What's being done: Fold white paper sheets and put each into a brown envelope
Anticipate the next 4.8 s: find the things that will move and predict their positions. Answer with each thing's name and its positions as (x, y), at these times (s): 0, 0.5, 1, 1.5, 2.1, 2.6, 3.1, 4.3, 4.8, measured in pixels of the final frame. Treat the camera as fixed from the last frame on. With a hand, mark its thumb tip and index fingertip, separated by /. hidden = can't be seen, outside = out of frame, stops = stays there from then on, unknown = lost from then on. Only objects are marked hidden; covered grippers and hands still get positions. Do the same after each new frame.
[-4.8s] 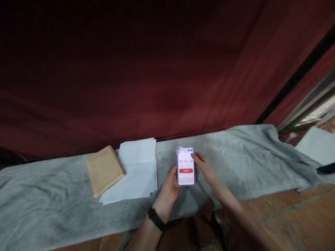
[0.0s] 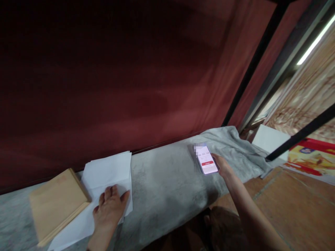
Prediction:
white paper sheet: (104, 193) (103, 194) (105, 193) (118, 193) (163, 186) (162, 185) (162, 182) stops
left hand: (124, 190)/(114, 187) (125, 191)/(117, 194) (127, 192)/(122, 197) (142, 189)/(144, 189) (154, 190)/(148, 179) (163, 189)/(157, 177) (158, 191)/(153, 179) (158, 176)/(152, 167) (158, 174)/(159, 163)

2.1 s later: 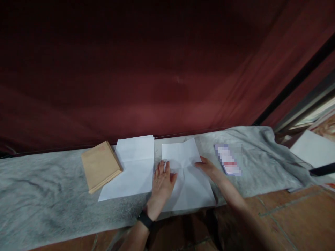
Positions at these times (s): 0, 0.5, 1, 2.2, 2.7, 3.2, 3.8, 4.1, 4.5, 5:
left hand: (174, 174)/(169, 163) (182, 175)/(177, 163) (177, 176)/(173, 163) (178, 162)/(173, 153) (178, 161)/(180, 150) (175, 157)/(170, 149) (180, 176)/(182, 161) (186, 177)/(182, 163) (191, 179)/(185, 166) (190, 180)/(185, 168)
right hand: (196, 165)/(193, 163) (193, 162)/(193, 151) (183, 176)/(184, 163) (187, 160)/(190, 151) (180, 157)/(180, 149) (182, 155)/(186, 147) (183, 172)/(184, 160) (189, 173)/(189, 160) (192, 171)/(191, 160) (191, 176)/(186, 166)

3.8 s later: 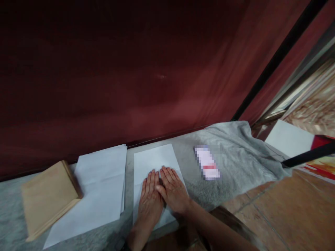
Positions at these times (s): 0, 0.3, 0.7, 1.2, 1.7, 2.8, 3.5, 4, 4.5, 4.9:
left hand: (156, 191)/(157, 174) (162, 191)/(158, 176) (168, 193)/(161, 178) (167, 194)/(162, 180) (161, 193)/(155, 178) (150, 175)/(144, 164) (156, 190)/(151, 176) (157, 199)/(156, 181) (157, 202)/(148, 186) (155, 197)/(154, 180)
right hand: (158, 187)/(159, 171) (166, 186)/(166, 171) (170, 183)/(168, 169) (168, 189)/(164, 177) (165, 187)/(165, 173) (167, 168)/(171, 157) (170, 190)/(172, 174) (167, 193)/(167, 176) (172, 190)/(173, 173) (164, 191)/(164, 175)

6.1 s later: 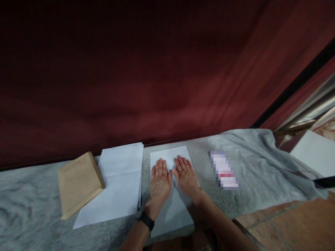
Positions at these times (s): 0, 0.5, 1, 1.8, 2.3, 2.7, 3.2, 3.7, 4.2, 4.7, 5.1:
left hand: (168, 173)/(165, 162) (166, 173)/(159, 163) (180, 189)/(176, 174) (185, 199)/(180, 179) (166, 188)/(162, 173) (171, 171)/(172, 160) (164, 168)/(157, 159) (172, 201)/(174, 185) (175, 214)/(173, 194) (180, 226)/(185, 205) (176, 219)/(178, 199)
right hand: (174, 170)/(175, 160) (182, 169)/(186, 158) (180, 182)/(178, 169) (185, 189)/(183, 172) (184, 187)/(185, 172) (172, 168)/(171, 160) (179, 163)/(182, 153) (179, 200)/(177, 183) (187, 195)/(187, 178) (185, 188)/(185, 173) (175, 203)/(175, 185)

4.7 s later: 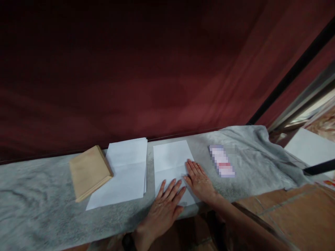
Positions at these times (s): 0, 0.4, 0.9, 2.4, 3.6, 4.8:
left hand: (182, 209)/(187, 190) (179, 203)/(180, 185) (171, 194)/(169, 177) (169, 159)/(168, 151) (173, 180)/(169, 166) (178, 191)/(179, 176)
right hand: (186, 177)/(187, 164) (178, 190)/(177, 174) (190, 179)/(192, 164) (173, 158)/(174, 150) (183, 176)/(184, 162) (180, 186)/(179, 172)

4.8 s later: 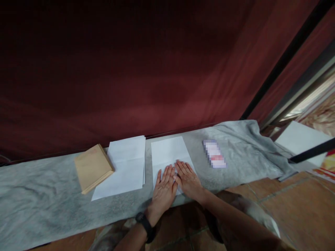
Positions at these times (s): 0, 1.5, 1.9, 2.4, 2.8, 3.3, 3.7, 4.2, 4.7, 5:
left hand: (174, 182)/(175, 169) (168, 161)/(168, 151) (163, 157)/(157, 150) (171, 171)/(167, 159) (170, 175)/(166, 162) (182, 189)/(175, 169) (175, 179)/(173, 166) (174, 160)/(172, 151) (170, 154)/(169, 146) (169, 152)/(168, 144)
right hand: (176, 177)/(175, 165) (172, 161)/(171, 153) (177, 156)/(180, 147) (176, 170)/(176, 158) (179, 171)/(178, 158) (181, 175)/(179, 161) (179, 175)/(175, 163) (178, 175)/(175, 165) (175, 157)/(174, 151) (171, 150)/(171, 145)

